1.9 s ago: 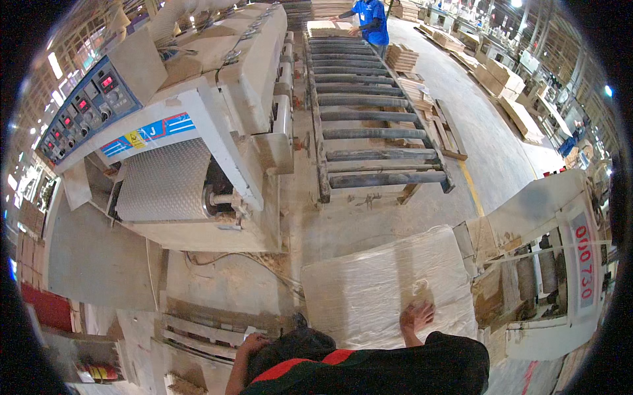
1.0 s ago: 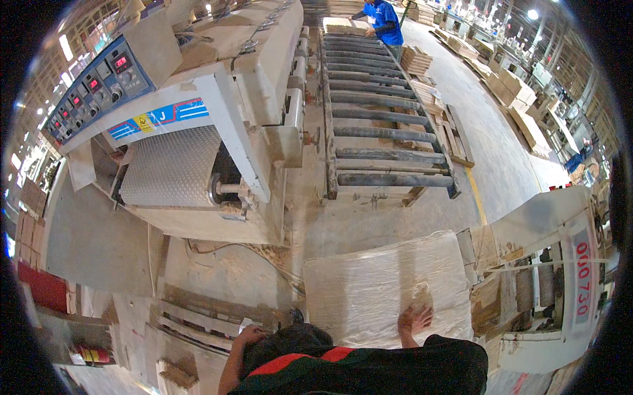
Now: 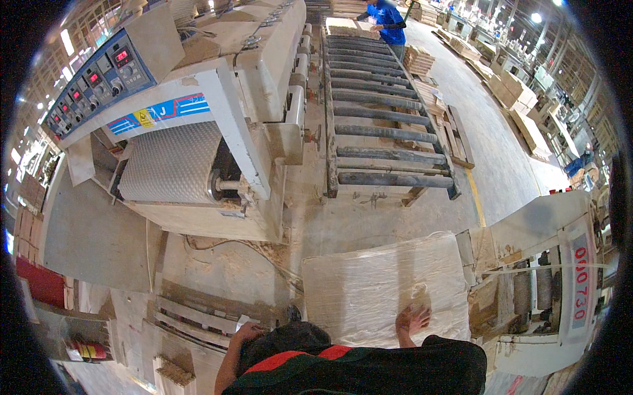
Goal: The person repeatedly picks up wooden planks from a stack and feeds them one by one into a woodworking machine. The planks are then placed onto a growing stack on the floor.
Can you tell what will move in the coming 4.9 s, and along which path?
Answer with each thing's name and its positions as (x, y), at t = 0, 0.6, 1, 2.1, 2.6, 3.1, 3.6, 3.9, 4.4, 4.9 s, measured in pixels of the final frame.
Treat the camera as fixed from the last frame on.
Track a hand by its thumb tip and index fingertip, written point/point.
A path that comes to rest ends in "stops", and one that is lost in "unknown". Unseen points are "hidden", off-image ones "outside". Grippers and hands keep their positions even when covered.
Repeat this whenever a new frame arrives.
left hand: (265, 332)/(262, 329) (265, 332)/(261, 330) (260, 329)/(258, 328) (258, 329)/(256, 330) (250, 355)/(247, 351) (237, 390)/(237, 388) (245, 383)/(244, 380) (242, 380)/(244, 378) (246, 374)/(246, 373) (256, 393)/(257, 394)
right hand: (411, 307)/(426, 306) (411, 305)/(425, 304) (412, 302)/(425, 301) (414, 266)/(425, 260) (381, 300)/(395, 295) (349, 354)/(361, 350) (350, 357)/(362, 352) (348, 357)/(359, 351) (347, 356)/(360, 350) (366, 320)/(379, 318)

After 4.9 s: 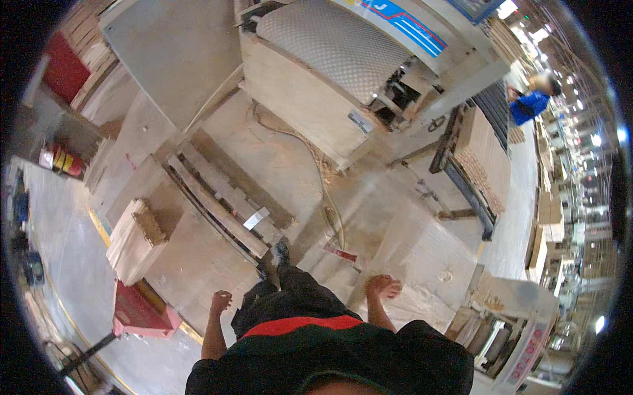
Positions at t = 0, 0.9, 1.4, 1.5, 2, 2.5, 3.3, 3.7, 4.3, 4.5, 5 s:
bundle of curved wooden slats: hidden hidden (111, 222) (111, 222) (111, 222) (111, 222) (121, 216) (121, 211) (110, 211) (110, 207) (121, 263)
left hand: (232, 293)/(230, 295) (170, 301)/(171, 299) (126, 241)/(129, 238) (127, 235)/(130, 233) (134, 240)/(137, 240) (127, 233)/(130, 233) (127, 223)/(129, 223) (126, 225)/(129, 225) (118, 218)/(119, 203) (113, 207)/(117, 195) (120, 260)/(127, 255)
right hand: (387, 276)/(398, 281) (365, 222)/(378, 222) (157, 219)/(156, 213) (134, 223)/(135, 218) (119, 232)/(118, 228) (118, 212)/(113, 204) (130, 201)/(119, 197) (133, 196)/(122, 189) (115, 191)/(121, 187) (119, 190)/(123, 182) (130, 238)/(128, 234)

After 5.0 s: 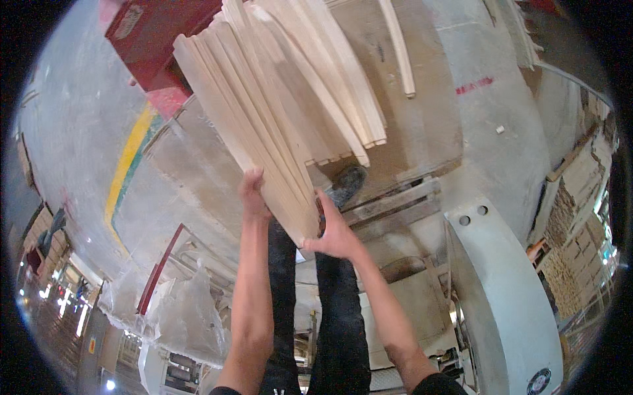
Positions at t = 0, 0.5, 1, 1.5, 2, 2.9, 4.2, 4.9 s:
bundle of curved wooden slats: (252, 128) (247, 88) (224, 106) (236, 108) (240, 104) (252, 93) stops
left hand: (255, 168)/(271, 151) (275, 134)/(271, 119) (253, 147)/(255, 138) (241, 135)/(259, 128) (209, 127)/(249, 115) (248, 113)/(254, 105) (243, 113)/(252, 107) (265, 102)/(245, 103)
right hand: (301, 242)/(319, 185) (282, 193)/(301, 148) (265, 182)/(272, 142) (274, 172)/(283, 143) (273, 160)/(280, 142) (294, 139)/(306, 120) (305, 116)/(325, 97) (339, 88)/(344, 88)

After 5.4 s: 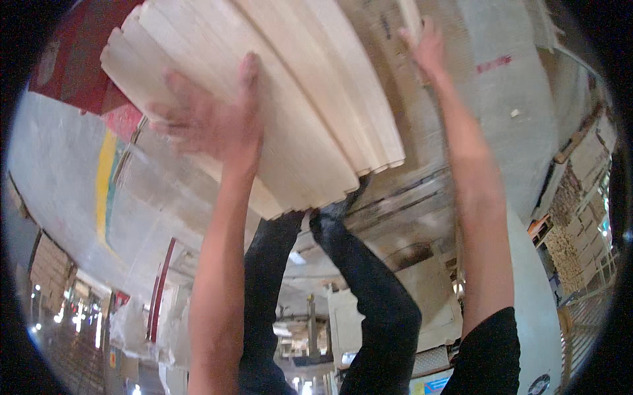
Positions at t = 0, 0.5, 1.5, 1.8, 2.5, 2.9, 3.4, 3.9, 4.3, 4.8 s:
single curved wooden slat: (410, 18) outside outside outside (350, 38) (368, 21) outside (378, 29) hidden hidden
left hand: (259, 60)/(164, 74) (258, 73)/(171, 83) stops
right hand: (403, 31)/(422, 25) (345, 130)/(370, 105) (365, 88)/(378, 76) (347, 103)/(357, 83) (355, 75)/(367, 71) (364, 68)/(372, 68) (422, 86)/(422, 78) (403, 77)/(407, 67) (344, 198)/(375, 128) (332, 200)/(348, 137)

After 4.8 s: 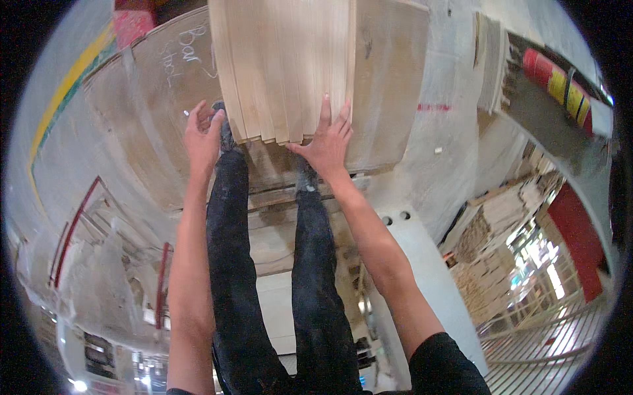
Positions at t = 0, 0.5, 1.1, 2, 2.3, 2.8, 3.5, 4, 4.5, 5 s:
bundle of pale wooden slats: (324, 64) (335, 66) (337, 57) (337, 89) (360, 215) (210, 353) (301, 351) (303, 348) (271, 350) (276, 343)
left hand: (221, 113)/(205, 102) (259, 175)/(251, 168) (263, 189)/(257, 181) (292, 180)/(292, 170) (305, 211)/(341, 179) (217, 368)/(203, 360) (311, 363)/(294, 360) (314, 365)/(298, 365) (286, 368)/(270, 370) (295, 353)/(277, 352)
right hand: (293, 145)/(333, 96) (315, 136)/(351, 90) (311, 137)/(347, 89) (321, 181)/(365, 139) (375, 313)/(380, 266) (270, 381)/(233, 387) (310, 370)/(296, 374) (311, 366)/(298, 371) (284, 368)/(272, 374) (288, 366)/(276, 371)

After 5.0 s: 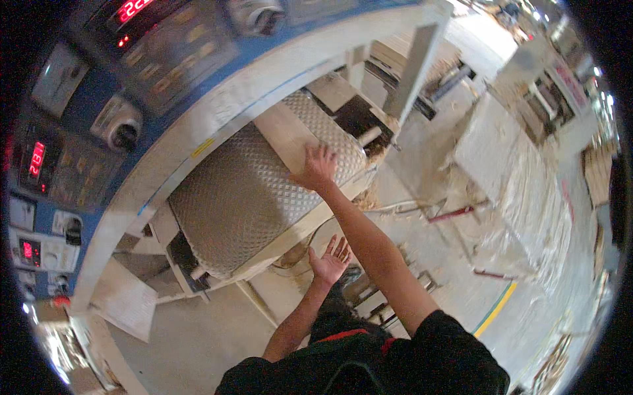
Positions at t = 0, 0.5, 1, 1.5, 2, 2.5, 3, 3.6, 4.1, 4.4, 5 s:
bundle of pale wooden slats: (292, 138) (264, 116) (264, 116) (264, 116) (264, 116) (264, 116) (264, 116) hidden hidden hidden hidden
bundle of pale wooden slats: (412, 391) (412, 391) (412, 391) outside (440, 366) (376, 225) (317, 179) (315, 162) (312, 157) (313, 153) (312, 151)
left hand: (308, 244)/(337, 236) (388, 269)/(399, 283) (387, 331)/(379, 333) (376, 338)/(367, 338) (415, 335)/(410, 344) (333, 219)/(363, 211) (310, 226)/(340, 215) (312, 210)/(337, 196) (309, 210)/(330, 192) (302, 238)/(330, 229) (291, 245)/(315, 241)
right hand: (292, 176)/(309, 142) (411, 307)/(427, 305) (389, 380)/(380, 389) (400, 379)/(391, 394) (395, 388)/(406, 379) (381, 285)/(400, 241) (324, 230)/(344, 192) (320, 219)/(342, 182) (307, 212)/(324, 173) (298, 197)/(317, 160) (293, 195)/(314, 159)

